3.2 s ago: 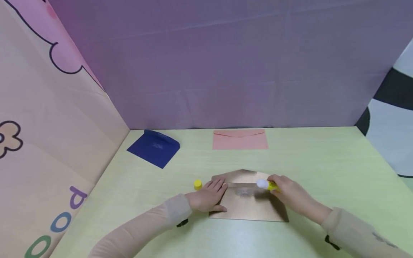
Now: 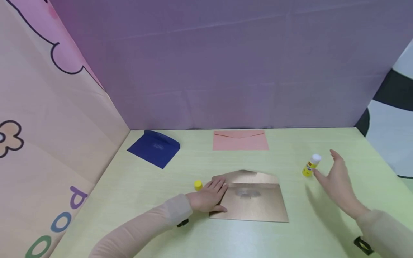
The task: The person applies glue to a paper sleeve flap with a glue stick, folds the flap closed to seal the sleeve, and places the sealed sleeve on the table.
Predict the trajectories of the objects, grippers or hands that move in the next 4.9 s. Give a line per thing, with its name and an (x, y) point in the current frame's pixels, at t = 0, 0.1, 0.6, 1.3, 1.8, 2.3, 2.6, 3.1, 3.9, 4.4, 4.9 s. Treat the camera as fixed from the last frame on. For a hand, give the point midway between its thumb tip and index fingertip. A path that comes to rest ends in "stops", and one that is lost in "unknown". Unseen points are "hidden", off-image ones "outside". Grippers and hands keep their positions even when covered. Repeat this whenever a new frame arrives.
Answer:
right hand: (324, 159) (322, 159) (286, 169) (269, 188) (268, 185) (267, 188) (267, 192) (267, 195) (267, 197) (255, 195) (237, 201)

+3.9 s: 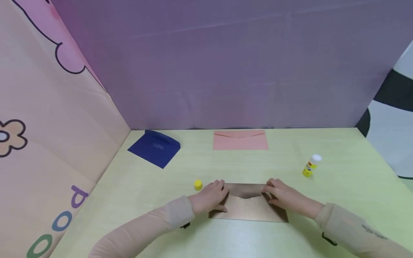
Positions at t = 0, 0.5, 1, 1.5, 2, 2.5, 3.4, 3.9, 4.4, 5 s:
right hand: (267, 197) (255, 195) (237, 201) (235, 205) (242, 207) unknown

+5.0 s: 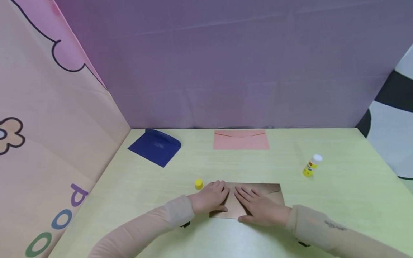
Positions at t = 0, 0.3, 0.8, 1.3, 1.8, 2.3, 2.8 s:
left hand: (230, 199) (230, 199) (229, 200) (229, 200) (228, 203) (226, 197) (216, 194)
right hand: (237, 205) (239, 206) (248, 207) (254, 204) (263, 195) (277, 188) (288, 192)

